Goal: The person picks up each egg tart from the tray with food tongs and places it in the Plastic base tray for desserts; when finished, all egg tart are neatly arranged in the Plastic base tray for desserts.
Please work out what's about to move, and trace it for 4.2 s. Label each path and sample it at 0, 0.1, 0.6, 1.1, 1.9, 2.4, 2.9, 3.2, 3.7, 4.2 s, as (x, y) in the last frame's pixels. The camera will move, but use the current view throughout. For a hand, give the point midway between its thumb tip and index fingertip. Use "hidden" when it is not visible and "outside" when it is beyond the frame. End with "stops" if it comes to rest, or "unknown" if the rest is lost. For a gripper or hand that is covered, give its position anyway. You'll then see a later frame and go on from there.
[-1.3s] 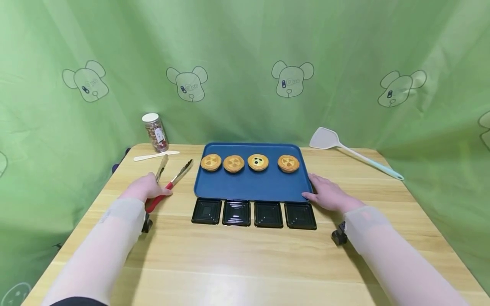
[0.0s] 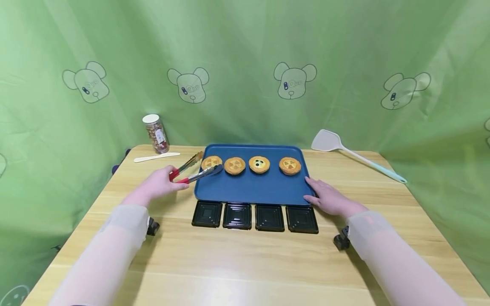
metal tongs with red handles: (189, 172) (190, 172) (194, 171) (193, 172) (188, 172) (184, 180) (180, 194) (180, 201) stops
golden egg tart with yellow fruit: (212, 164) (212, 164) (212, 164) (211, 163) (210, 164) (211, 175) (209, 194) (209, 204) (206, 210) (207, 211)
left hand: (196, 180) (198, 180) (201, 180) (201, 178) (195, 175) (191, 182) (186, 194) (185, 200) stops

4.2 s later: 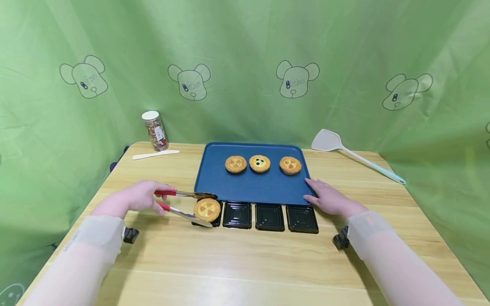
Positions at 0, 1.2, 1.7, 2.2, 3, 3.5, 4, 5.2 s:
metal tongs with red handles: (178, 202) (200, 163) (213, 168) (215, 168) (212, 171) (210, 182) (208, 198) (211, 209)
golden brown egg tart: (236, 164) (236, 164) (236, 164) (237, 164) (236, 167) (237, 180) (238, 200) (239, 213)
left hand: (185, 201) (205, 168) (218, 170) (220, 170) (217, 171) (214, 182) (213, 196) (215, 206)

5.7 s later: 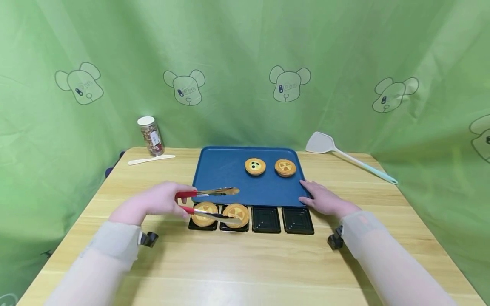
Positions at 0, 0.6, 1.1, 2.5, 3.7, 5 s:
metal tongs with red handles: (202, 203) (213, 172) (231, 169) (239, 171) (241, 204) (240, 208)
egg tart with blueberries: (255, 167) (255, 167) (255, 167) (261, 172) (267, 210) (267, 217)
left hand: (207, 203) (220, 173) (237, 169) (243, 171) (246, 202) (244, 204)

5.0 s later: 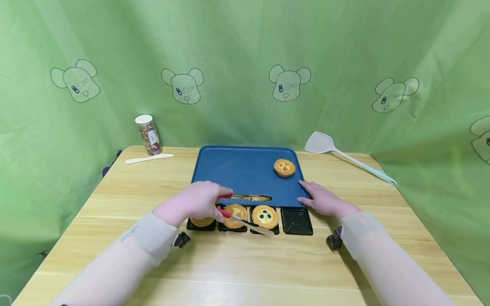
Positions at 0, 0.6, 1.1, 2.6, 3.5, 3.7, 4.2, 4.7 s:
metal tongs with red handles: (239, 208) (247, 168) (262, 163) (266, 167) (268, 182) (269, 189) (272, 202) (275, 207)
golden egg tart with yellow fruit: (284, 167) (284, 167) (284, 167) (285, 168) (293, 187) (296, 196) (298, 210) (299, 216)
left hand: (243, 204) (253, 169) (267, 164) (272, 168) (274, 180) (275, 188) (277, 199) (280, 205)

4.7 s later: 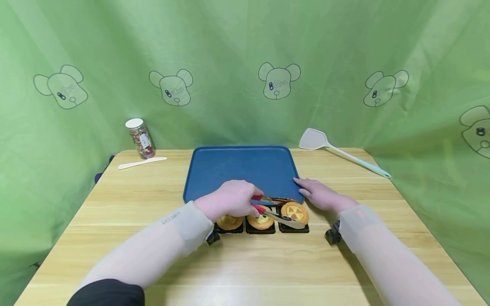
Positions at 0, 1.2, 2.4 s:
metal tongs with red handles: (269, 207) (265, 204) (169, 163)
left hand: (274, 204) (269, 201) (178, 175)

